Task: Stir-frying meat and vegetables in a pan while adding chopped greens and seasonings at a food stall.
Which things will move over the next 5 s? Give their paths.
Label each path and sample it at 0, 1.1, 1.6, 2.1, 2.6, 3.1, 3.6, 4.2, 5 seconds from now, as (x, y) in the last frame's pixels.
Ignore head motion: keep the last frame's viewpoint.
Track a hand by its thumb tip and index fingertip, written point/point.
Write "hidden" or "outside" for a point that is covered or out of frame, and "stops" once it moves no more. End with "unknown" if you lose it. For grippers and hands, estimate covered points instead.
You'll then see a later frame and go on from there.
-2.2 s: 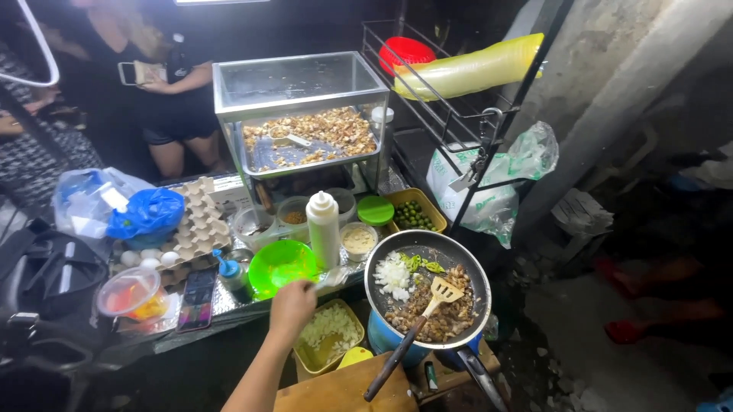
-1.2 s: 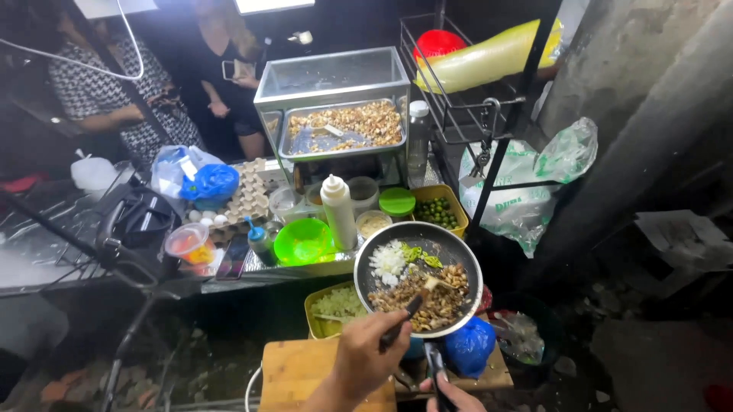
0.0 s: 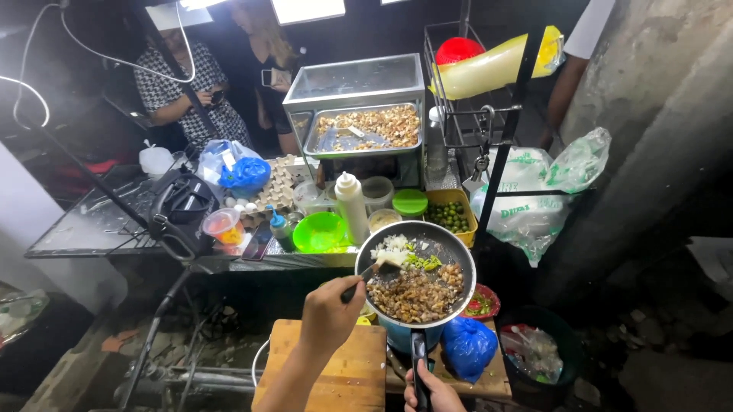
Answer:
slotted spatula with black handle: (366, 275) (369, 256) (365, 295) (384, 243) (381, 255) (365, 286) (358, 291) (376, 242) (375, 259)
frying pan with meat and vegetables: (416, 274) (392, 277) (408, 279) (414, 279) (410, 278) (412, 275) (411, 275) (416, 273) (416, 272)
left hand: (361, 285)/(361, 278) (366, 257)/(367, 255) (369, 297)/(367, 291) (389, 248)/(386, 247) (387, 257)/(381, 261) (368, 285)/(367, 285) (356, 294)/(354, 293) (377, 249)/(373, 251) (380, 262)/(377, 263)

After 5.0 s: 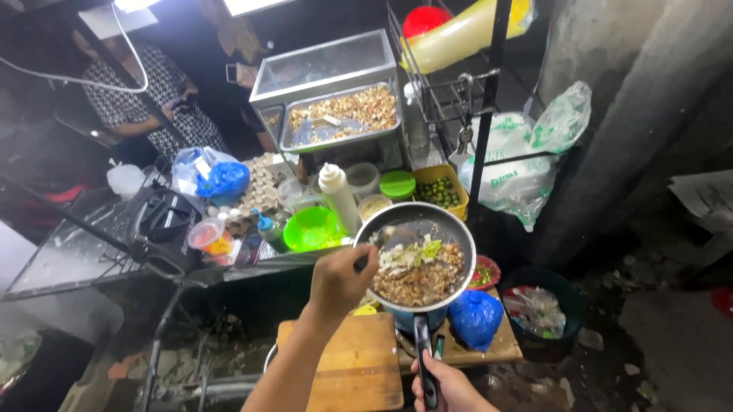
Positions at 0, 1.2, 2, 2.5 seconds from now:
slotted spatula with black handle: (370, 250) (351, 279) (391, 227) (371, 275)
left hand: (376, 252)/(373, 254) (355, 277)/(353, 283) (396, 235)/(393, 238) (376, 282)/(375, 285)

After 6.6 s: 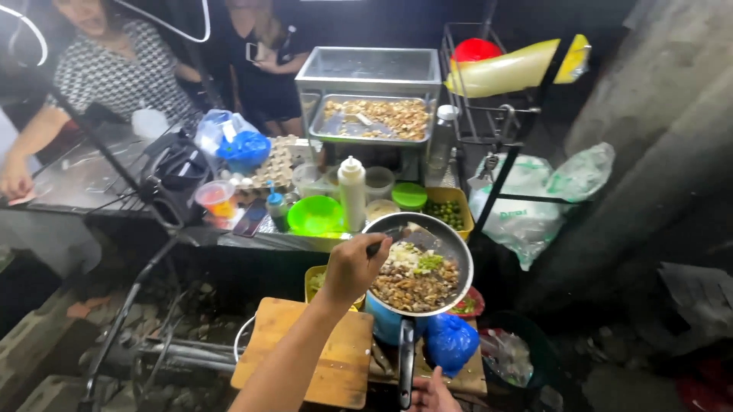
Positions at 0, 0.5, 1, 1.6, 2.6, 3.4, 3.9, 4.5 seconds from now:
slotted spatula with black handle: (387, 240) (407, 234) (393, 234) (368, 260) (356, 258) (366, 234) (411, 228) (378, 267)
left hand: (389, 244)/(385, 239) (415, 240)/(404, 242) (402, 235)/(394, 245) (370, 262)/(367, 263) (354, 252)/(354, 256) (370, 231)/(362, 237) (416, 228)/(413, 236) (379, 267)/(373, 275)
right hand: (438, 363)/(410, 384) (405, 347)/(395, 370) (400, 353)/(393, 371) (395, 353)/(390, 376) (396, 360)/(394, 385) (395, 358)/(395, 384) (394, 360)/(393, 388) (395, 362)/(394, 390)

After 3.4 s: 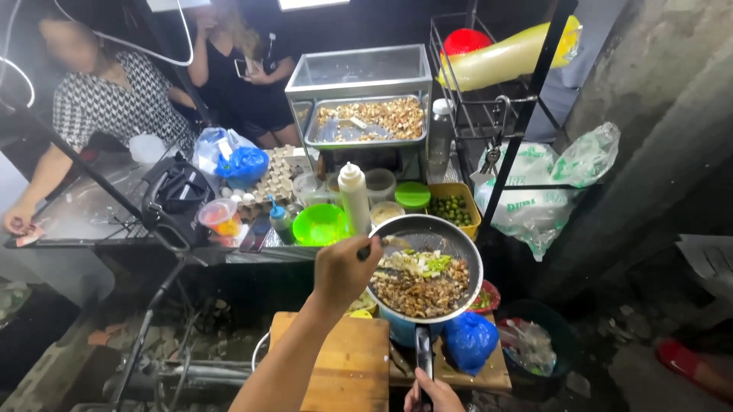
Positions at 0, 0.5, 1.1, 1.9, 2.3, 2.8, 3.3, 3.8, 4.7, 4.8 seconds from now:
slotted spatula with black handle: (376, 246) (421, 236) (390, 280) (378, 256) (386, 252) (367, 281) (399, 281) (412, 232) (401, 267) (404, 247)
frying pan with meat and vegetables: (423, 268) (425, 268) (426, 268) (426, 270) (428, 273) (425, 273) (424, 271) (432, 272) (446, 273) (443, 274)
left hand: (379, 243)/(372, 250) (426, 235)/(424, 243) (392, 280)/(386, 289) (379, 252)/(375, 263) (389, 248)/(384, 254) (371, 277)/(366, 280) (398, 278)/(397, 284) (415, 227)/(410, 236) (400, 265)/(397, 267) (406, 245)/(399, 248)

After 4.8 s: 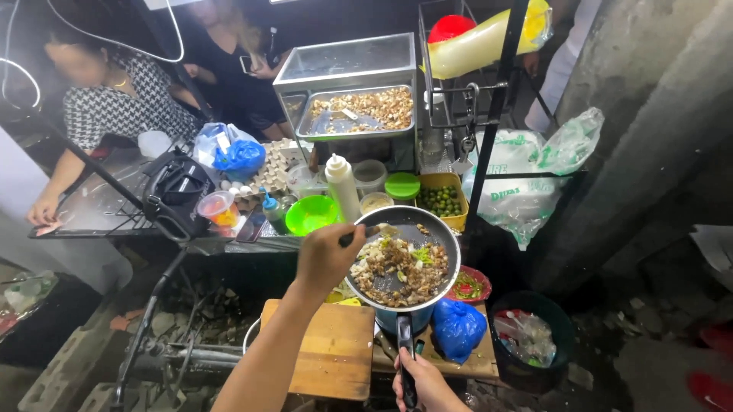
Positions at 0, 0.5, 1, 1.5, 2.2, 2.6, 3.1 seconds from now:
slotted spatula with black handle: (364, 233) (336, 287) (342, 245) (380, 210) (358, 266) (356, 293) (350, 235)
left hand: (364, 231)/(361, 234) (327, 289)/(321, 300) (341, 239)/(344, 242) (380, 199)/(378, 215) (362, 263)/(358, 273) (349, 297)/(341, 312) (351, 228)/(350, 238)

